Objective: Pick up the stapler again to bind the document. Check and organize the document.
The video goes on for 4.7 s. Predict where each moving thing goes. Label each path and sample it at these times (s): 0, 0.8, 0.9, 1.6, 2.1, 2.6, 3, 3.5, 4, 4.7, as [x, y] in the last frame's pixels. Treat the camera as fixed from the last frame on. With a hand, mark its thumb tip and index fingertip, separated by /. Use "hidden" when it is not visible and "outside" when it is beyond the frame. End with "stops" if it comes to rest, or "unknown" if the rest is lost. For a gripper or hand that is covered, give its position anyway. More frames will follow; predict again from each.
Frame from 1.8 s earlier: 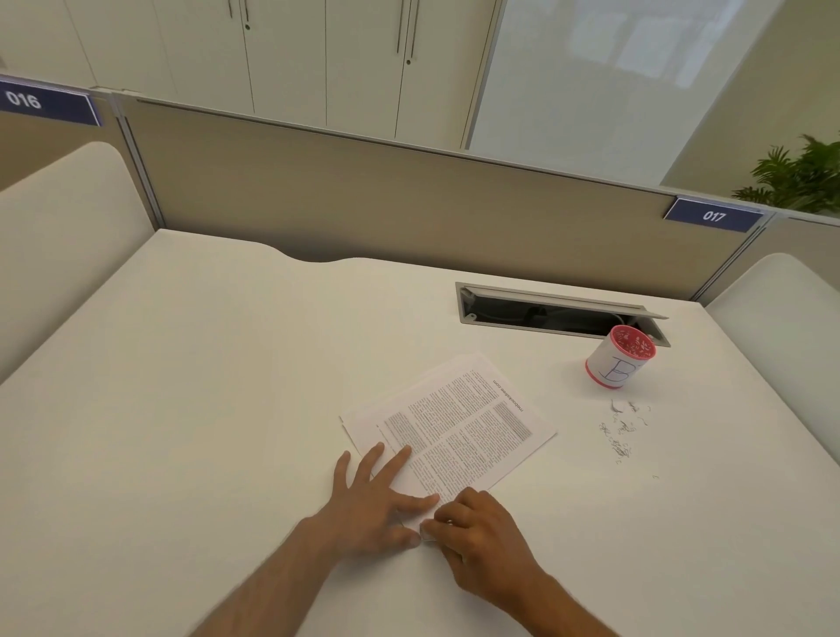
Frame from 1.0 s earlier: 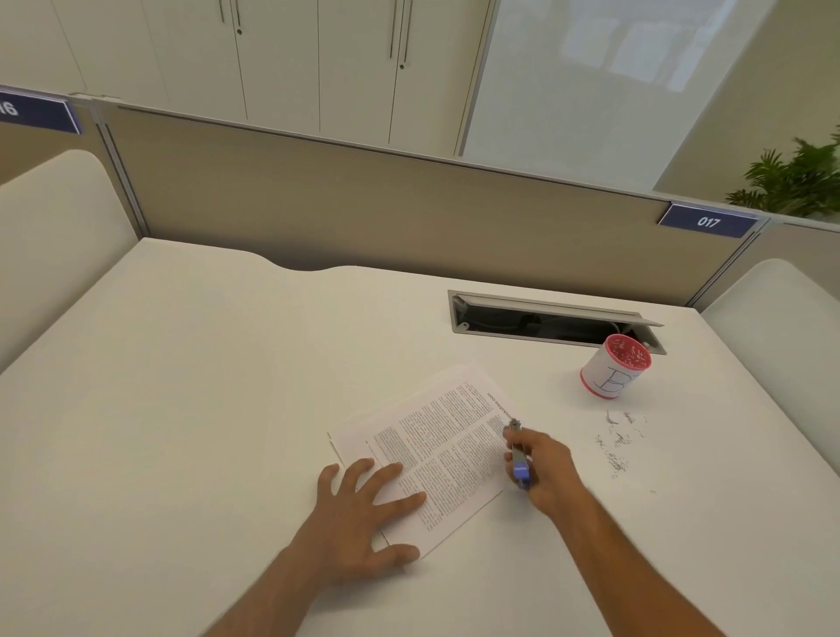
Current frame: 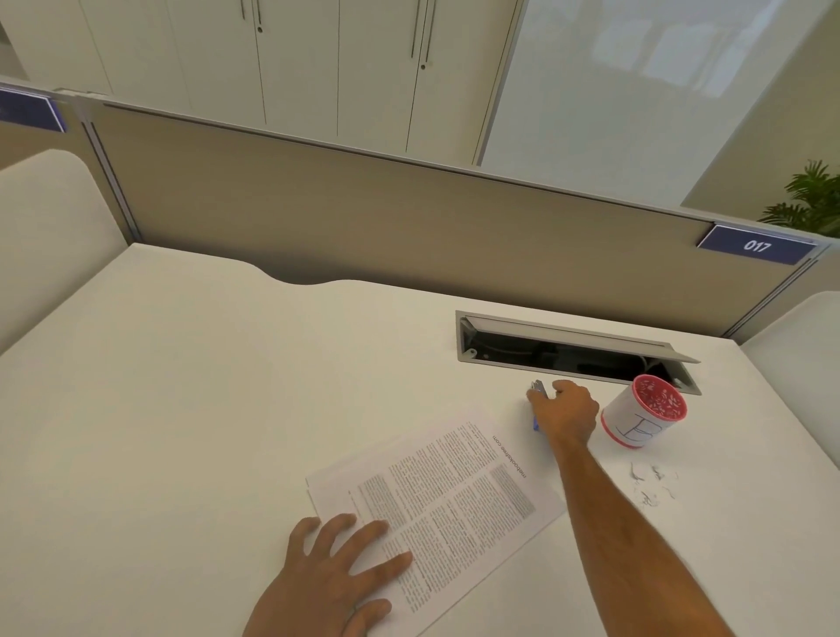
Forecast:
printed paper document: [438, 506] [431, 518] [425, 518] [454, 534] [479, 505] [473, 541] [431, 575] outside outside [408, 629]
left hand: [381, 617]/[398, 565] [374, 618]/[400, 569] [374, 616]/[400, 568] [363, 623]/[396, 584] [383, 530]/[348, 475] [366, 477]/[387, 480] [414, 482]/[422, 468] [422, 515]/[427, 470] [423, 505]/[440, 478] [422, 496]/[431, 472]
right hand: [534, 387]/[552, 390] [489, 465]/[511, 479] [487, 456]/[497, 496] [536, 519]/[532, 499] [547, 587]/[552, 561] [518, 632]/[530, 598] [465, 532]/[468, 516] [431, 486]/[426, 463] [440, 480]/[442, 476] [430, 495]/[439, 488]

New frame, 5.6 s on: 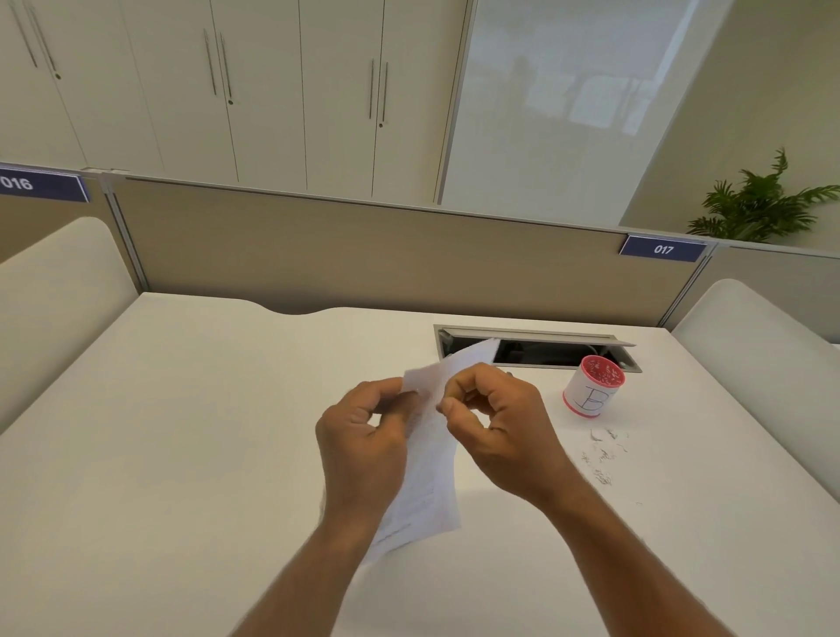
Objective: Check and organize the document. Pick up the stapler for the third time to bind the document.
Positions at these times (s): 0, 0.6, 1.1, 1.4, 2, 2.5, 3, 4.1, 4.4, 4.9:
printed paper document: [427, 460] [439, 456] [459, 444] [459, 445] [461, 466] [440, 484] [429, 469] [422, 453] [427, 466] [438, 488]
small blue and silver stapler: [518, 391] [518, 391] [518, 391] [518, 391] [518, 391] [518, 391] [518, 391] [543, 395] [529, 358] [454, 344]
left hand: [408, 391]/[413, 380] [399, 375]/[405, 374] [421, 365]/[426, 364] [420, 369]/[425, 366] [414, 374]/[422, 373] [372, 384]/[374, 382] [367, 380]/[369, 376] [379, 381]/[385, 378] [388, 384]/[393, 381] [401, 397]/[405, 394]
right hand: [444, 399]/[443, 403] [546, 398]/[541, 401] [595, 465]/[586, 474] [602, 470]/[588, 475] [526, 444]/[509, 420] [500, 467]/[491, 454] [506, 423]/[501, 434] [538, 364]/[537, 369] [510, 351]/[496, 349] [448, 352]/[439, 350]

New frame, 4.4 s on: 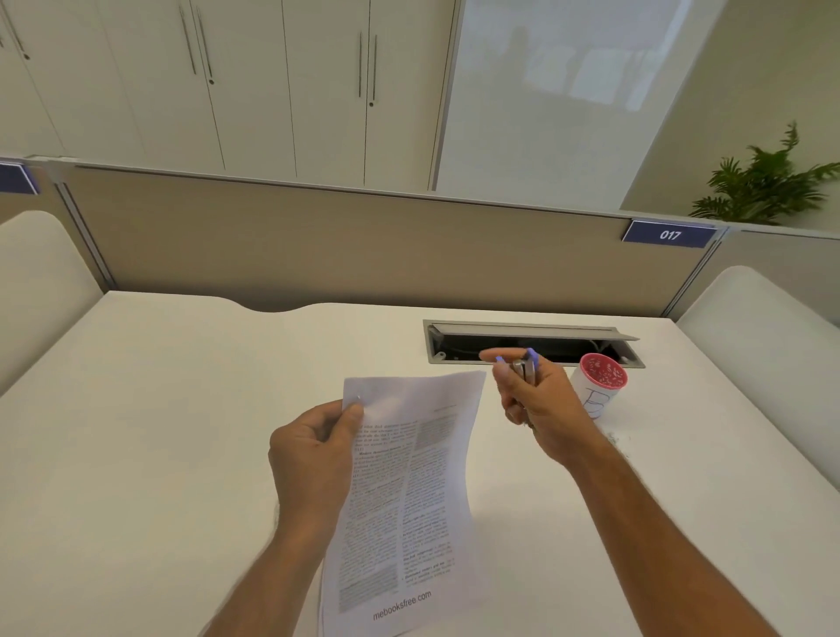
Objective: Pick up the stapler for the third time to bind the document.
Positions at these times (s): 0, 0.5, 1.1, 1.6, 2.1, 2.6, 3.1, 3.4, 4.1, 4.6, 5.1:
printed paper document: [400, 499] [410, 531] [424, 563] [419, 561] [417, 561] [411, 562] [408, 563] [404, 564] [404, 558] [408, 552] [398, 498]
small blue and silver stapler: [520, 369] [427, 363] [410, 419] [400, 426] [397, 429] [394, 428] [386, 430] [385, 430] [408, 419] [440, 349] [531, 367]
left hand: [358, 403]/[362, 400] [369, 421]/[372, 420] [381, 436]/[372, 425] [379, 435]/[362, 421] [381, 436]/[365, 419] [383, 436]/[366, 418] [379, 434]/[365, 418] [379, 436]/[368, 421] [374, 436]/[360, 417] [364, 429]/[359, 423] [348, 402]/[346, 396]
right hand: [498, 362]/[483, 358] [419, 374]/[412, 367] [379, 458]/[375, 411] [368, 460]/[380, 425] [367, 455]/[377, 423] [366, 451]/[375, 419] [367, 444]/[372, 417] [368, 445]/[370, 417] [377, 444]/[376, 401] [421, 363]/[430, 339] [522, 368]/[535, 362]

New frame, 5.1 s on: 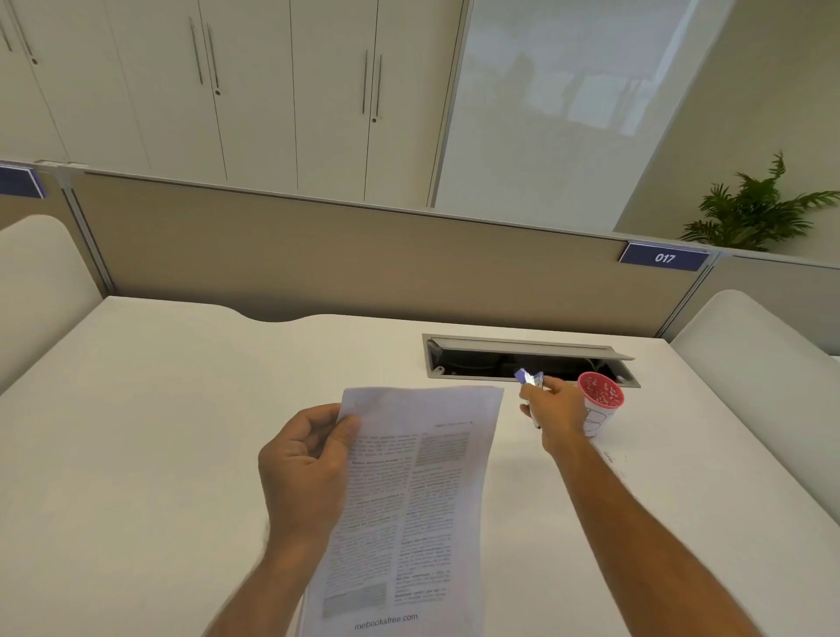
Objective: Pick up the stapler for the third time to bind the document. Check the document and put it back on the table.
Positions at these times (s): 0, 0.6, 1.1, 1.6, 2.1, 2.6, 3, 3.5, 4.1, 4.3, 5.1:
printed paper document: [402, 515] [410, 470] [407, 473] [421, 484] [445, 430] [428, 473] [439, 489] [436, 489] [435, 496] [426, 489] [447, 462]
small blue and silver stapler: [530, 385] [509, 398] [509, 401] stops
left hand: [353, 417]/[352, 411] [362, 391]/[361, 385] [360, 395]/[359, 386] [350, 389]/[330, 372] [488, 455]/[442, 387] [389, 421]/[395, 413] [390, 427]/[390, 423] [376, 430]/[379, 426] [372, 432]/[378, 429] [360, 425]/[366, 418] [440, 460]/[421, 406]
right hand: [522, 385]/[534, 380] [503, 399]/[518, 404] [509, 379]/[482, 389] [472, 437]/[466, 432] [436, 444]/[431, 404] [522, 389]/[556, 357] [525, 379]/[528, 343] [541, 373]/[535, 361] [559, 351]/[534, 376] [529, 396]/[504, 396] [437, 414]/[423, 398]

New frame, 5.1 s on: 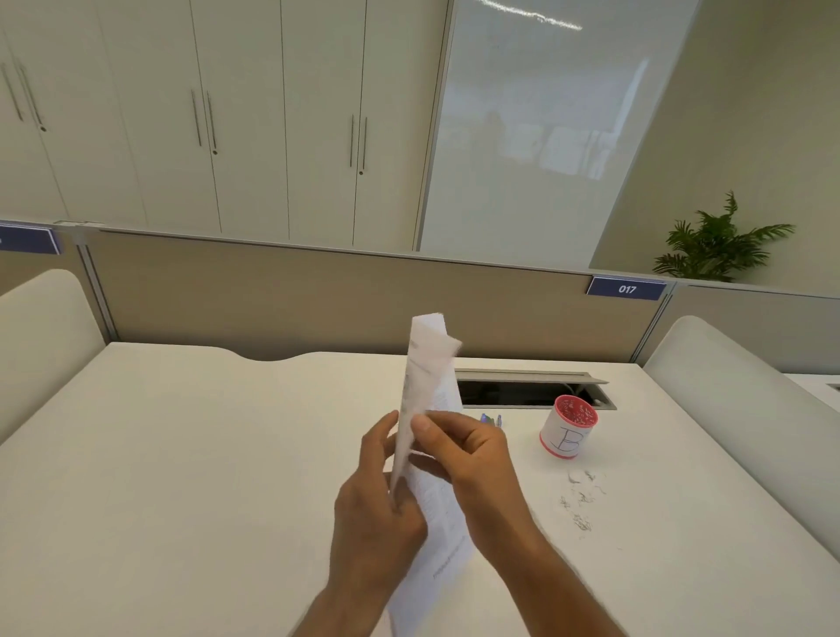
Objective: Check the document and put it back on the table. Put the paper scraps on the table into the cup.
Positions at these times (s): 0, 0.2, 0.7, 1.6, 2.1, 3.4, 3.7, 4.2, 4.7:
printed paper document: [429, 466] [417, 469] [390, 484] [357, 433] [360, 410] stops
left hand: [424, 467]/[406, 419] [382, 473]/[377, 434] [346, 492]/[345, 447] [318, 454]/[315, 433] [328, 425]/[314, 409] [421, 493]/[413, 476] [525, 541]/[511, 521] [602, 523]/[574, 508] [570, 501]/[573, 505]
right hand: [418, 422]/[407, 411] [420, 436]/[428, 416] [454, 504]/[445, 497] [396, 440]/[397, 442] [394, 414]/[406, 416] [465, 501]/[483, 483] [561, 546]/[602, 523] [625, 528]/[625, 503] [585, 504]/[563, 481]

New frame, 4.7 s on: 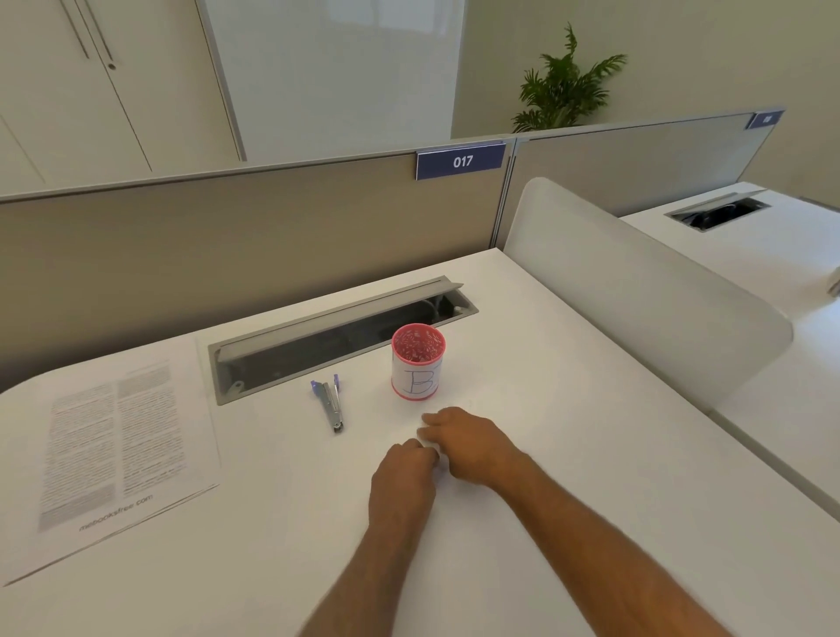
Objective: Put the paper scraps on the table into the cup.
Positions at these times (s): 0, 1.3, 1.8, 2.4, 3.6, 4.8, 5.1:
small paper scraps: [430, 447] [455, 412] [440, 453] [440, 453] [440, 453] [423, 455] [424, 460]
left hand: [429, 460]/[435, 460] [422, 342]/[419, 315] [426, 341]/[420, 319] [416, 400]/[408, 392] [425, 485]/[411, 456] [433, 468]/[422, 449] [445, 483]/[423, 461]
right hand: [447, 454]/[422, 432] [462, 414]/[461, 401] [427, 330]/[424, 323] [411, 362]/[403, 333] [456, 507]/[495, 445] [443, 461]/[426, 455] [435, 465]/[429, 467]

